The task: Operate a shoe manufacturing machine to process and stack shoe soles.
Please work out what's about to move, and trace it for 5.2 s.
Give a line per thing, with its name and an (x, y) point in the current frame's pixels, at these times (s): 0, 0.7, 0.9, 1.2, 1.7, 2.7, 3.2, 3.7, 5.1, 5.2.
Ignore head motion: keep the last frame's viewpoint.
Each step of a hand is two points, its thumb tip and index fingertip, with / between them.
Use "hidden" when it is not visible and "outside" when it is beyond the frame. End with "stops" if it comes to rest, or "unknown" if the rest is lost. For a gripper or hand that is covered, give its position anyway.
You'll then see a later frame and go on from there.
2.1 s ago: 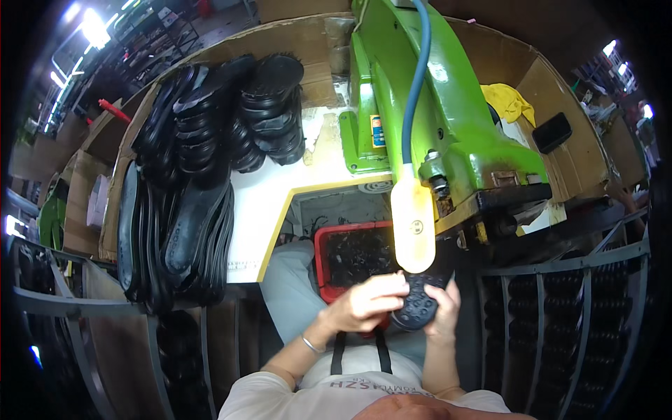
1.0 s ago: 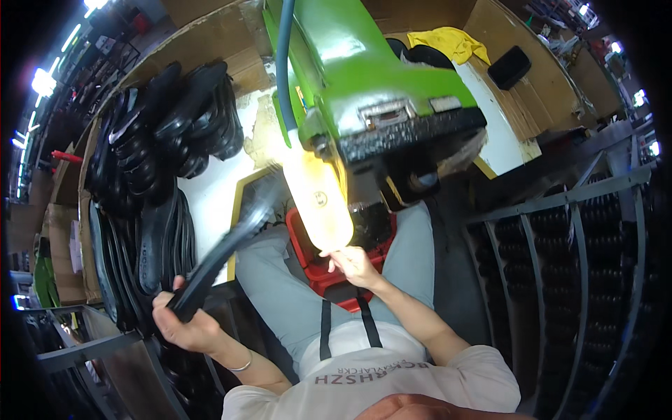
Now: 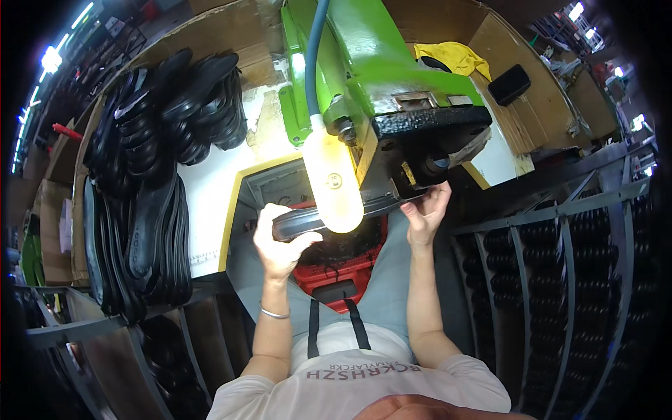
black rubber shoe sole: (355, 210) (351, 212) (360, 208) (363, 210) (397, 202) (358, 215) (387, 209) (387, 209) (392, 212) (384, 212)
left hand: (324, 234)/(291, 214) (340, 225)/(331, 209) (347, 221)/(340, 205) (361, 225)/(348, 207) (359, 218)/(347, 202) (351, 225)/(337, 204) (372, 223)/(352, 205) (366, 232)/(346, 202) (353, 232)/(339, 210) (335, 235)/(319, 212)
right hand: (402, 202)/(437, 172) (353, 215)/(380, 198) (361, 215)/(386, 191) (374, 217)/(373, 200) (431, 197)/(454, 178) (358, 219)/(379, 197) (410, 209)/(417, 204) (428, 206)/(443, 198) (429, 210)/(458, 192) (421, 211)/(458, 188)

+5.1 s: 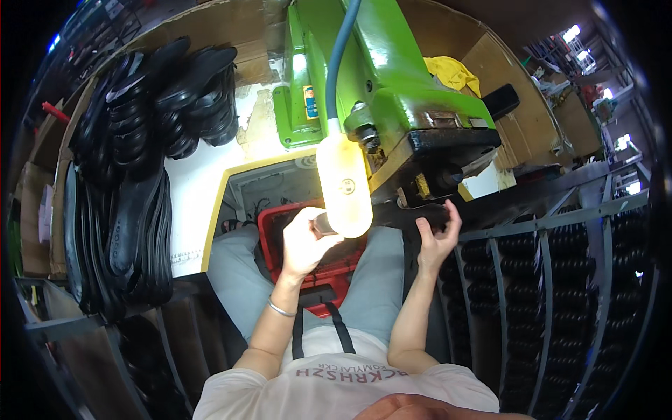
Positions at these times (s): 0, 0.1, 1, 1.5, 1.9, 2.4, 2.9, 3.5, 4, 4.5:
black rubber shoe sole: (383, 217) (376, 218) (455, 196) (435, 98) (437, 88) stops
black rubber shoe sole: (198, 78) (198, 78) (187, 76) (320, 259) (475, 183) (437, 87) (423, 68) stops
black rubber shoe sole: hidden hidden hidden (199, 79) (199, 79) (199, 79) (199, 79) (249, 241) (376, 213) (312, 227)
left hand: (343, 236)/(330, 213) (325, 238)/(310, 214) (171, 106)/(167, 89) (258, 299)/(259, 288) (405, 260)/(418, 258) (402, 131)/(412, 108) (235, 125)/(224, 111) (201, 309)/(196, 277) (334, 240)/(319, 211) (275, 250)/(260, 221)
right hand: (417, 218)/(445, 201) (411, 218)/(446, 198) (463, 248)/(470, 205) (446, 120)/(450, 110) (454, 124)/(456, 112) (449, 117)/(447, 112) (448, 166)/(456, 159) (332, 226)/(330, 202) (429, 211)/(464, 182) (374, 216)/(412, 184)

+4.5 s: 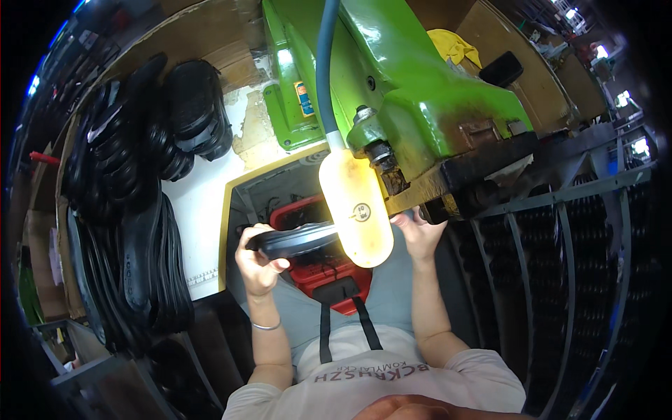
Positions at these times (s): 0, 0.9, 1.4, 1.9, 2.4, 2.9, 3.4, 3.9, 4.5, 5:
black rubber shoe sole: (326, 234) (389, 207) (325, 228) (350, 222) (371, 215) (389, 211) (356, 223) (350, 222) (375, 214) (373, 218)
left hand: (290, 265)/(270, 235) (350, 240)/(333, 219) (286, 258)/(265, 236) (343, 228)/(339, 215) (372, 226)/(358, 216) (364, 226)/(345, 213) (291, 250)/(270, 239) (321, 239)/(312, 222) (371, 229)/(352, 213) (305, 253)/(282, 233)
right hand: (389, 213)/(425, 174) (441, 193)/(471, 159) (371, 217)/(414, 178) (352, 224)/(388, 199) (376, 222)/(376, 204) (420, 207)/(442, 188) (403, 218)/(435, 185) (358, 226)/(388, 197) (398, 209)/(405, 194) (410, 211)/(441, 186)

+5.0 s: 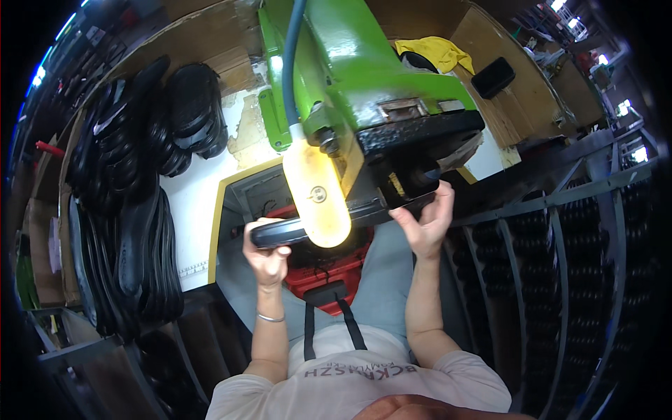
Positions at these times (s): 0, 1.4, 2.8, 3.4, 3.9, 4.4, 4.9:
black rubber shoe sole: (352, 214) (313, 241) hidden (421, 62) stops
black rubber shoe sole: (195, 101) (195, 101) (191, 190) (381, 210) (336, 218) (310, 223) (364, 208)
left hand: (288, 247)/(268, 228) (287, 300)/(263, 263) (143, 259)/(157, 249) (347, 237)/(321, 220) (301, 245)/(270, 227) (274, 247)/(256, 237) (328, 231)/(304, 218)
right hand: (391, 210)/(422, 186) (364, 220)/(394, 182) (384, 166)/(394, 147) (426, 202)/(451, 173) (382, 205)/(415, 169) (333, 221)/(374, 187) (408, 194)/(436, 168)

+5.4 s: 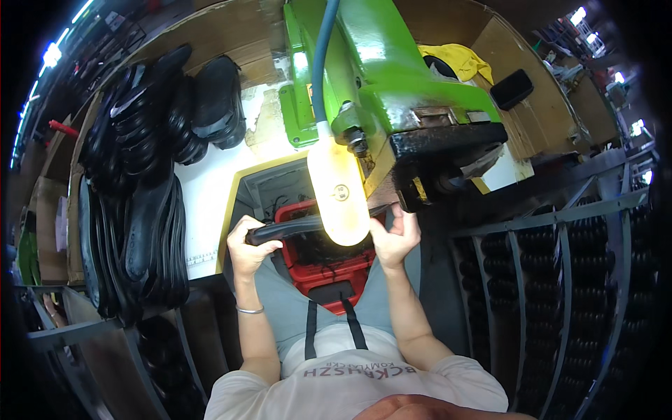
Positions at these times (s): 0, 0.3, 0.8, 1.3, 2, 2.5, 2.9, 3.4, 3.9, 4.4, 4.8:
black rubber shoe sole: (320, 224) (347, 221) (362, 216) (400, 207) (317, 230) (366, 213) (367, 220) (384, 215) (348, 233) (377, 218) (358, 239)
left hand: (287, 243)/(266, 229) (338, 229)/(328, 219) (358, 224)/(345, 212) (358, 224)/(342, 207) (267, 254)/(251, 246) (347, 227)/(336, 210) (363, 232)/(347, 212) (324, 237)/(301, 215) (339, 259)/(319, 236) (367, 240)/(351, 216) (347, 263)/(334, 240)
right hand: (358, 219)/(398, 190) (350, 222)/(381, 199) (370, 222)/(374, 201) (431, 203)/(463, 189) (348, 232)/(389, 200) (357, 229)/(381, 199) (385, 220)/(384, 208) (414, 212)/(442, 194) (382, 221)/(405, 191) (405, 216)/(411, 198) (363, 255)/(374, 227)

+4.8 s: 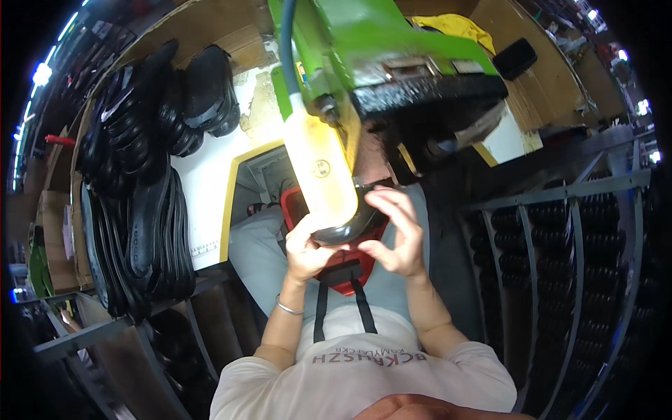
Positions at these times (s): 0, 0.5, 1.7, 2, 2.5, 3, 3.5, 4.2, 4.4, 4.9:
black rubber shoe sole: (352, 218) (378, 233) (441, 28) stops
black rubber shoe sole: (209, 84) (209, 84) (267, 206) (373, 201) (363, 189) (315, 208) (340, 198) (361, 198) (372, 198) (373, 190)
left hand: (348, 244)/(333, 221) (371, 273)/(374, 269) (198, 254)/(214, 246) (289, 217)/(301, 216) (269, 195)/(291, 198) (226, 216)/(242, 216) (323, 226)/(311, 206) (360, 205)/(344, 190) (363, 202)/(346, 191) (381, 194)/(358, 190)
right hand: (363, 234)/(373, 204) (393, 236)/(388, 221) (390, 198)/(395, 164) (422, 188)/(447, 148) (413, 173)/(451, 131) (356, 201)/(400, 154) (346, 202)/(387, 167) (375, 211)/(371, 195) (395, 202)/(403, 186) (391, 192)/(392, 174)

